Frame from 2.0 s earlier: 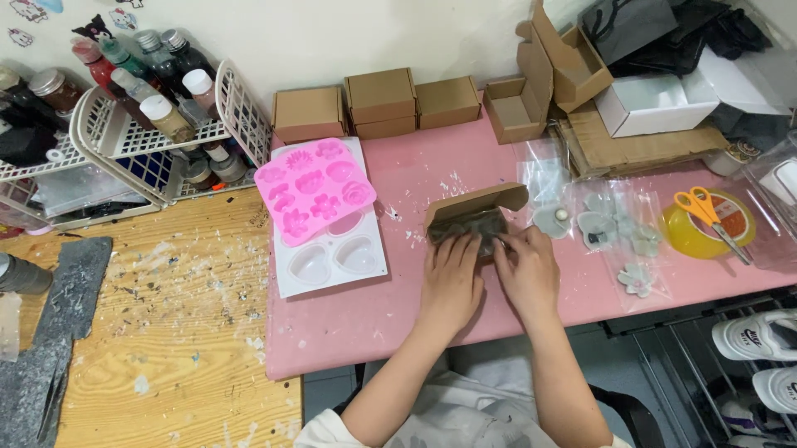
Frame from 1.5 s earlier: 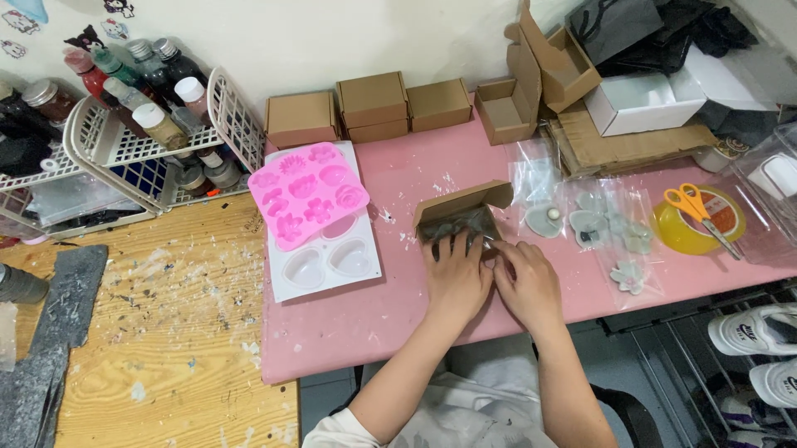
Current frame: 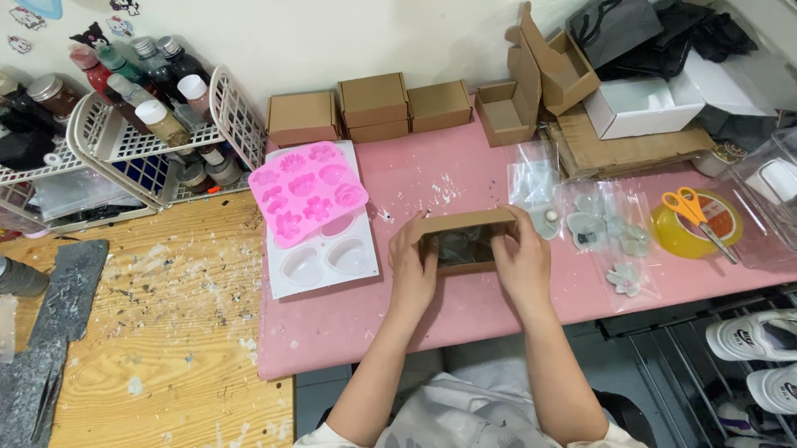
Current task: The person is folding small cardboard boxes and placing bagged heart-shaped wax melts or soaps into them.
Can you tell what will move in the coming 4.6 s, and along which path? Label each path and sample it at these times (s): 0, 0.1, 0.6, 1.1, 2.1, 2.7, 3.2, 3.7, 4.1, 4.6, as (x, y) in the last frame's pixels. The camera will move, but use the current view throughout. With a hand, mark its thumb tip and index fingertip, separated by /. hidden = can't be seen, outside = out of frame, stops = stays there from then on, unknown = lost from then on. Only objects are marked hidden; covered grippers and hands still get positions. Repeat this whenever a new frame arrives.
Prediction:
brown cardboard mailer box: (463, 241) (463, 238) (470, 246) (472, 248) (467, 251) (471, 260) (467, 268) (477, 267) (478, 258) (483, 256)
left hand: (433, 244)/(422, 215) (431, 241)/(419, 212) (431, 253)/(420, 221) (429, 257)/(427, 226) (431, 292)/(437, 251) (450, 304)/(454, 254) (430, 307)/(441, 255) (454, 312)/(448, 249) (463, 281)/(427, 236) (461, 266)/(435, 231)
right hand: (496, 230)/(502, 203) (496, 231)/(503, 201) (510, 249)/(511, 216) (508, 256)/(505, 224) (501, 281)/(503, 248) (515, 261)/(516, 245) (521, 269)/(512, 254) (528, 267)/(507, 239) (537, 256)/(512, 240) (543, 258)/(514, 241)

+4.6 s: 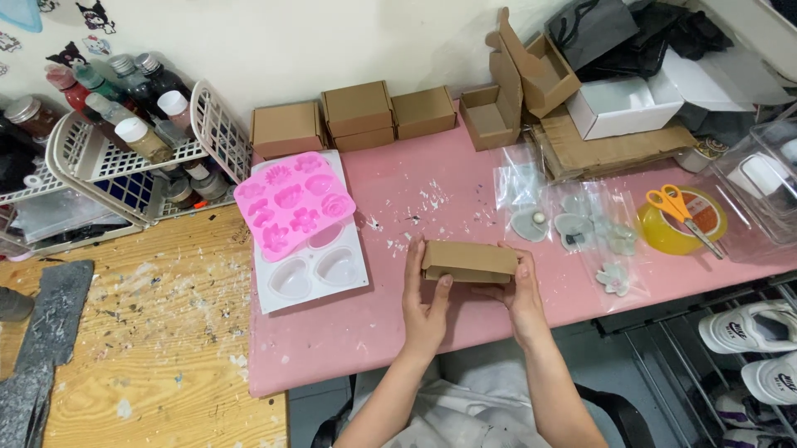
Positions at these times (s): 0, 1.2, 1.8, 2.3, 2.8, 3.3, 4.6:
brown cardboard mailer box: (470, 264) (482, 258) (473, 264) (467, 257) (468, 250) (468, 259) (454, 146)
left hand: (446, 275)/(419, 241) (437, 271)/(433, 244) (429, 278)/(424, 242) (431, 282)/(426, 246) (441, 282)/(417, 243) (457, 290)/(420, 242) (427, 209)/(415, 190)
right hand: (528, 263)/(500, 246) (533, 252)/(505, 242) (523, 256)/(496, 248) (516, 264)/(495, 247) (511, 272)/(505, 243) (498, 294)/(499, 243) (474, 163)/(497, 140)

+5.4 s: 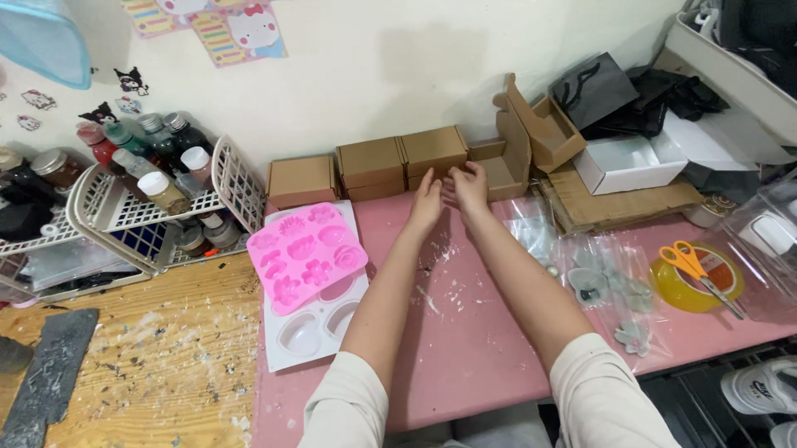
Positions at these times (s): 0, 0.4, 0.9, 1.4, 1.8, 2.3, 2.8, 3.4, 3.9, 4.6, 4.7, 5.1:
brown cardboard mailer box: (503, 164) (503, 164) (503, 164) (507, 163) (503, 167) (502, 168) (494, 152) (455, 239) (466, 279) (443, 261) stops
open brown cardboard box: (552, 131) (552, 131) (552, 131) (552, 131) (552, 131) (552, 131) (542, 139) (508, 166) stops
bagged grey heart with pearl: (552, 273) (552, 273) (552, 273) (552, 273) (552, 273) (552, 273) (552, 273) (552, 273) (552, 273) (552, 273) (532, 278) (524, 278)
left hand: (439, 181)/(432, 165) (485, 195)/(486, 175) (495, 197)/(491, 188) (492, 181)/(489, 177) (491, 181)/(488, 177) (491, 182)/(486, 179) (479, 172)/(474, 167) (470, 283)/(463, 266) (469, 317)/(468, 292) (431, 304)/(445, 289) (432, 302)/(446, 287) (439, 300)/(450, 284)
right hand: (457, 166)/(470, 164) (491, 214)/(504, 188) (502, 212)/(517, 184) (520, 197)/(528, 187) (530, 189)/(524, 173) (543, 165)/(524, 152) (520, 168)/(499, 162) (503, 237)/(491, 212) (483, 252)/(471, 252) (527, 250)/(545, 241) (518, 257)/(540, 242) (512, 258)/(522, 241)

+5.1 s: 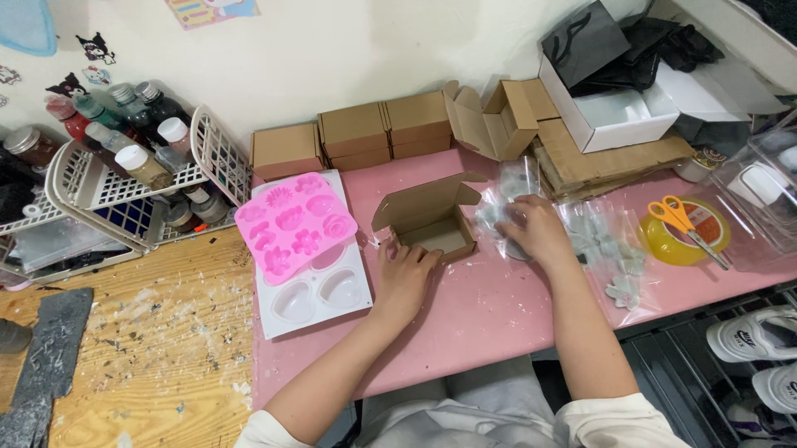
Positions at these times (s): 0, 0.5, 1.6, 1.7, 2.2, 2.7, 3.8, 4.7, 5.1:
brown cardboard mailer box: (431, 225) (432, 228) (441, 231) (440, 229) (440, 235) (439, 234) (438, 244) (438, 244) (433, 248)
bagged grey heart with pearl: (513, 241) (517, 260) (448, 243) (448, 242) (453, 249) (454, 245) (447, 260) hidden hidden
bagged grey wax melt: hidden hidden hidden hidden hidden hidden (517, 258) (444, 245) (433, 257)
left hand: (428, 269)/(438, 251) (425, 273)/(438, 252) (447, 283)/(443, 262) (448, 281)/(443, 263) (453, 285)/(443, 259) (461, 286)/(452, 254) (452, 273)/(444, 241) (418, 260)/(410, 252) (413, 263)/(397, 240)
right hand: (501, 222)/(512, 203) (504, 234)/(501, 211) (475, 229)/(484, 212) (472, 227)/(480, 217) (470, 226)/(481, 225) (480, 233)/(488, 220) (522, 255)/(517, 231) (467, 240)/(464, 215) (453, 251)/(450, 228)

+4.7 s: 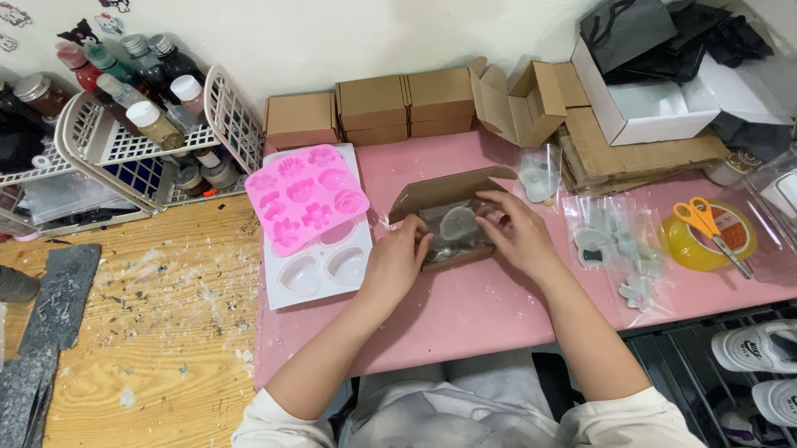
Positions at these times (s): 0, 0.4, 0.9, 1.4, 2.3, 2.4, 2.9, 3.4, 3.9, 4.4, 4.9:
brown cardboard mailer box: (451, 224) (445, 228) (444, 221) (443, 221) (446, 216) (446, 216) (445, 216) (445, 214) (445, 203) stops
bagged grey wax melt: (457, 225) (444, 236) (448, 237) (448, 238) (455, 230) (455, 231) (454, 231) (456, 229) hidden hidden hidden
bagged pale grey wax melt: (539, 178) (539, 178) (539, 178) (539, 178) (520, 192) (520, 193) (521, 198) (538, 166) (464, 234) (445, 230) (461, 226)
left hand: (429, 238)/(421, 229) (424, 241)/(409, 216) (455, 265)/(441, 241) (449, 263)/(445, 236) (447, 258)/(448, 231) (447, 258)/(448, 231) (446, 257)/(448, 230) (446, 256)/(447, 229) (480, 292)/(467, 228) (447, 234)/(441, 214) (447, 235)/(439, 218)
right hand: (481, 222)/(480, 196) (466, 232)/(465, 209) (467, 232)/(471, 221) (471, 241)/(478, 243) (499, 220)/(505, 204) (502, 217)/(507, 203) (512, 212)/(523, 190) (538, 185)/(541, 182) (469, 245)/(482, 231) (469, 230)/(476, 198) (484, 222)/(475, 209)

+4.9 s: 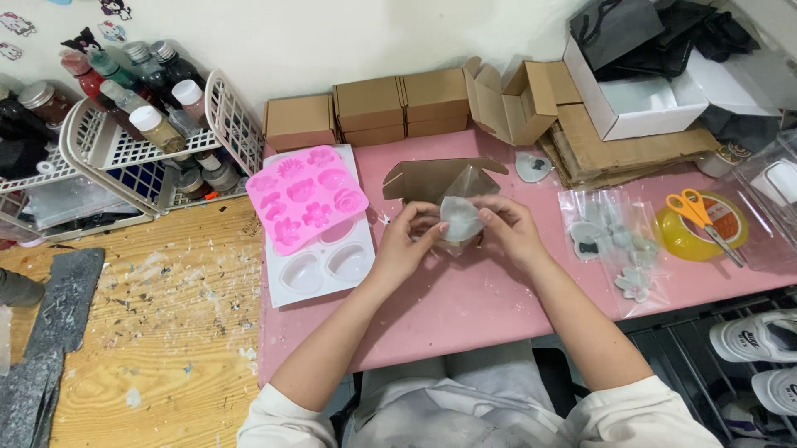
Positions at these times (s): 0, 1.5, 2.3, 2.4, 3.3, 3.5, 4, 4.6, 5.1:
brown cardboard mailer box: (441, 199) (452, 211) (452, 211) (452, 210) (456, 223) (457, 223) (468, 225) (470, 231) (495, 248)
left hand: (444, 229)/(437, 213) (425, 234)/(381, 193) (425, 227)/(403, 199) (425, 226)/(406, 203) (421, 220)/(417, 218) (419, 226)/(402, 198) (429, 242)/(434, 211) (439, 274)/(439, 233) (465, 287)/(477, 246)
right hand: (480, 216)/(471, 203) (475, 216)/(487, 211) (498, 195)/(500, 177) (493, 198)/(497, 189) (491, 216)/(492, 203) (489, 219)/(497, 204) (514, 237)/(501, 206) (500, 260)/(499, 226) (530, 245)/(532, 227)

